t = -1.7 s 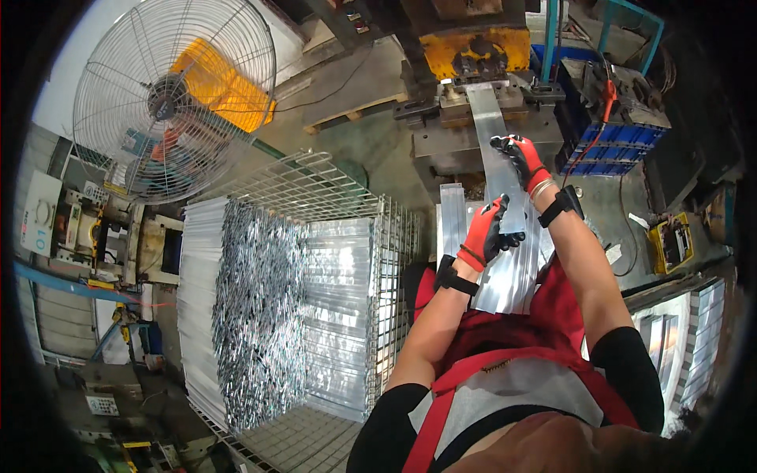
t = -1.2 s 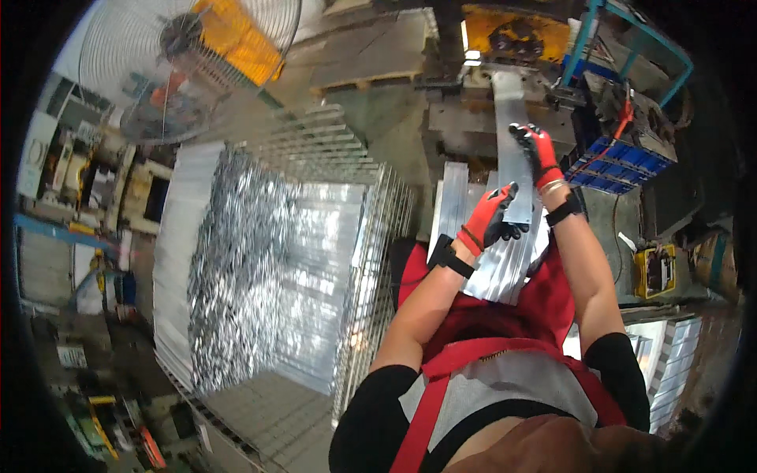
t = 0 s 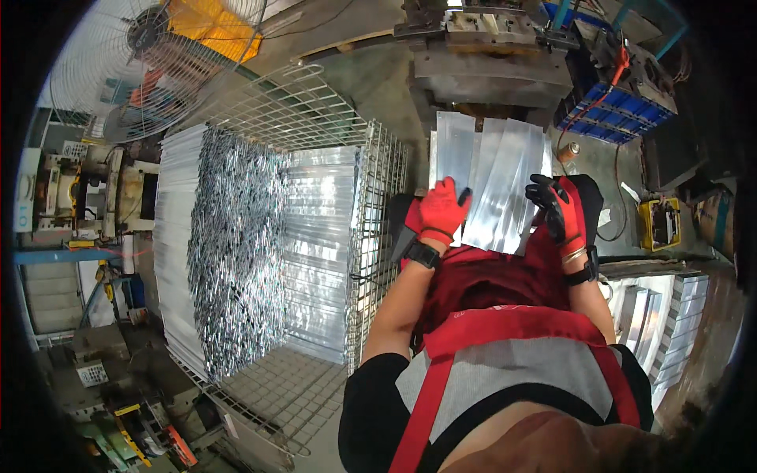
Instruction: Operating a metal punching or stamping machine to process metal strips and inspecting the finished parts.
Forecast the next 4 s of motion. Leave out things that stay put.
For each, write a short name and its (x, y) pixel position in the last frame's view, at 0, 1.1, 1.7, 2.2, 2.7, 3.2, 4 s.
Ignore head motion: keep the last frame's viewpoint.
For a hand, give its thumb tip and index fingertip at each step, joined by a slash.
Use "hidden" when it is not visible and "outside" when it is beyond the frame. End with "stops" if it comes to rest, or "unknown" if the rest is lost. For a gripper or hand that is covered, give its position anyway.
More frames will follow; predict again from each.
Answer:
flat silver metal strip: hidden (506, 123) (500, 90) (502, 84) (501, 92) (501, 86) (481, 148)
left hand: (470, 197)/(450, 187) (487, 176)/(512, 178) (499, 134)/(520, 151) (503, 126)/(522, 144) (504, 127)/(522, 145) (502, 131)/(521, 141) (457, 161)/(438, 127)
right hand: (547, 186)/(535, 178) (525, 119)/(521, 116) (507, 82)/(512, 91) (511, 75)/(509, 78) (510, 75)/(507, 79) (515, 79)/(512, 82) (532, 160)/(520, 137)

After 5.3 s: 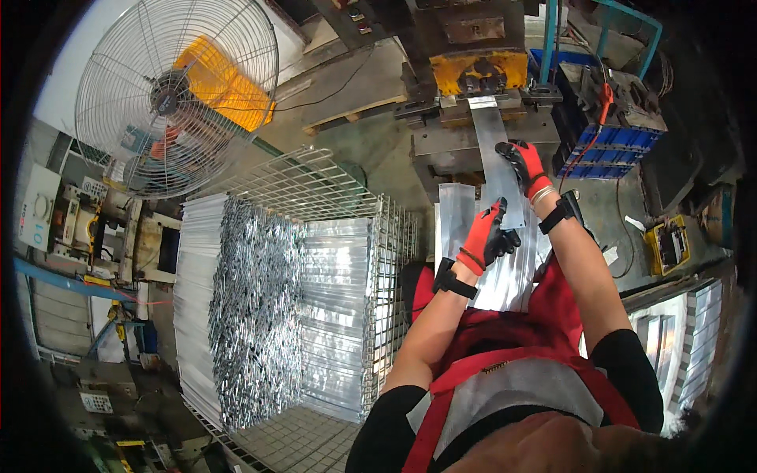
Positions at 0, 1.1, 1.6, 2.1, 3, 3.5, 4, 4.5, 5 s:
flat silver metal strip: (496, 160) (503, 156) (499, 160) (500, 223) (511, 169) (508, 162) (514, 223) (527, 227) (526, 195)
left hand: (497, 201)/(505, 210) (505, 195)/(513, 206) (488, 205)/(504, 214) (494, 278)/(499, 271) (476, 286)/(485, 287) (475, 288)/(486, 289) (455, 243)/(457, 230) (495, 204)/(482, 202) (485, 210)/(481, 203)
right hand: (502, 146)/(499, 148) (509, 135)/(504, 138) (510, 136)/(503, 131) (518, 224)/(512, 211) (524, 190)/(520, 194) (518, 177)/(527, 188) (546, 264)/(519, 271) (542, 278)/(518, 284) (552, 228)/(537, 227)

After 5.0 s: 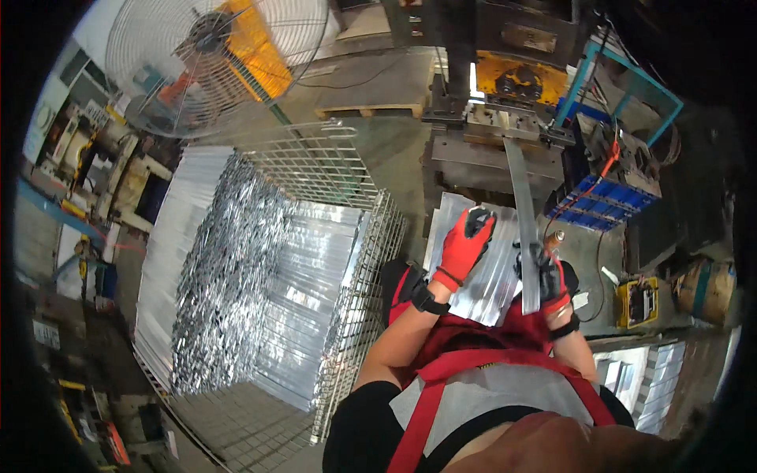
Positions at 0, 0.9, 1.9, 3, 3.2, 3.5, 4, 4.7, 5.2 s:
flat silver metal strip: (525, 219) (511, 187) (515, 166) (512, 166) (510, 168) (506, 191) (471, 271) (448, 246) (450, 249)
left hand: (488, 222)/(486, 215) (472, 305)/(474, 302) (475, 307)/(478, 305) (476, 308)/(477, 308) (475, 308)/(477, 309) (471, 303)/(472, 302) (459, 278)/(469, 270) (463, 267)/(440, 238) (491, 296)/(476, 272)
right hand: (542, 253)/(529, 249) (520, 206)/(516, 207) (520, 169)/(516, 170) (518, 171)/(514, 174) (518, 172)/(513, 173) (522, 212)/(512, 208) (484, 287)/(473, 285) (532, 294)/(513, 294) (526, 308)/(511, 304)

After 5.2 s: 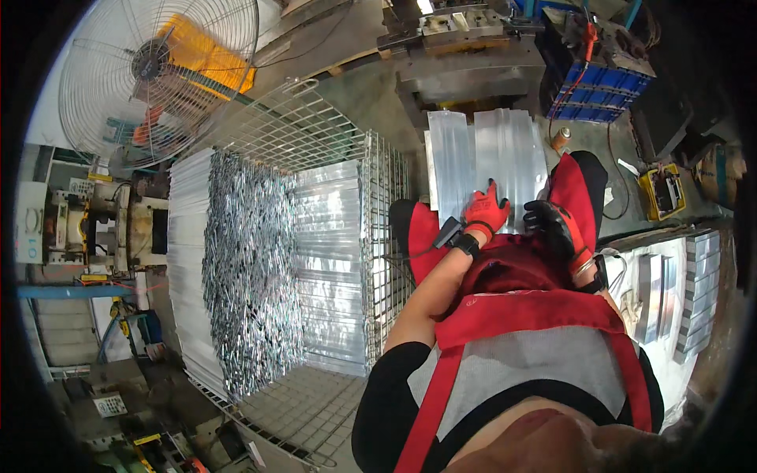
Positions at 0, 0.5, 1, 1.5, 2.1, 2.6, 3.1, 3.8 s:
flat silver metal strip: hidden hidden hidden hidden hidden hidden (502, 172) (497, 97)
left hand: (510, 205)/(487, 185) (512, 212)/(480, 184) (504, 211)/(480, 181) (507, 228)/(486, 188) (507, 226)/(488, 192) (501, 249)/(487, 206) (492, 229)/(483, 203) (481, 143)/(517, 153)
right hand: (547, 207)/(531, 207) (531, 204)/(517, 205) (538, 193)/(520, 196) (539, 188)/(520, 190) (530, 183)/(514, 186) (533, 181)/(519, 183) (538, 177)/(523, 179) (507, 102)/(511, 104)

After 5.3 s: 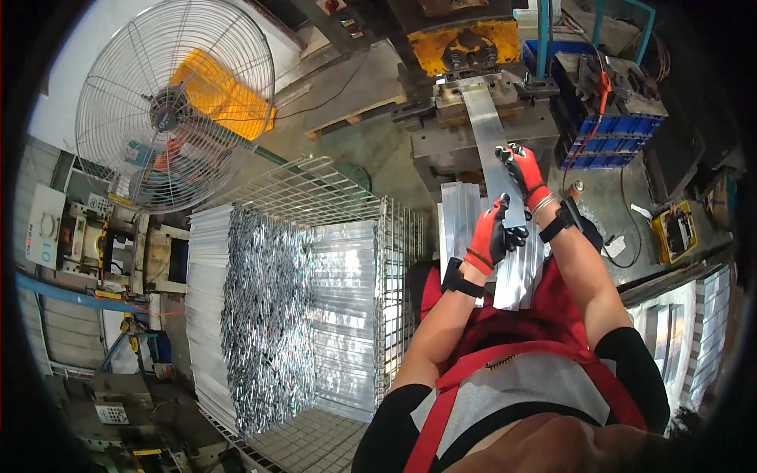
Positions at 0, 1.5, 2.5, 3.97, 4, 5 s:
flat silver metal strip: (492, 150) (497, 160) (487, 153) (462, 243) stops
left hand: (503, 196)/(514, 207) (495, 214)/(506, 208) (499, 197)/(509, 195) (500, 273)/(477, 254) (511, 278)/(486, 254) (499, 236)/(510, 242)
right hand: (499, 149)/(504, 158) (507, 154)/(510, 159) (504, 142)/(503, 147) (559, 240)/(550, 231) (560, 240)/(550, 231) (516, 170)/(513, 164)

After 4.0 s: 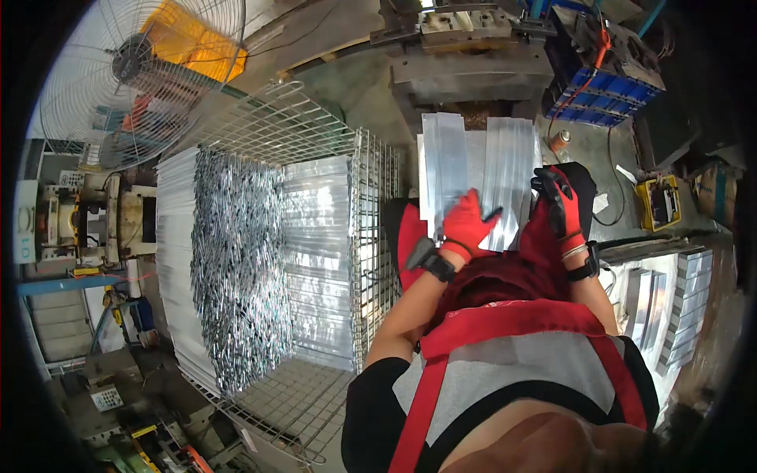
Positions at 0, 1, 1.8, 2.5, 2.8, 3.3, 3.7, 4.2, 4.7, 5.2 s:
flat silver metal strip: hidden (498, 109) (481, 83) (481, 83) (484, 102) (472, 135) (484, 89) (482, 82) (482, 88) (504, 112)
left hand: (497, 216)/(470, 189) (489, 167)/(499, 176) (486, 123)/(490, 139) (487, 125)/(489, 140) (478, 153)/(483, 159) (441, 154)/(415, 123) (483, 143)/(497, 144) (486, 123)/(507, 137) (487, 126)/(502, 134) (505, 177)/(512, 174)
right hand: (551, 181)/(541, 171) (508, 101)/(505, 95) (491, 74)/(495, 81) (490, 73)/(491, 80) (494, 91)/(496, 84) (525, 148)/(517, 131) (491, 80)/(498, 88) (494, 71)/(487, 73) (492, 74)/(486, 76) (525, 108)/(511, 98)

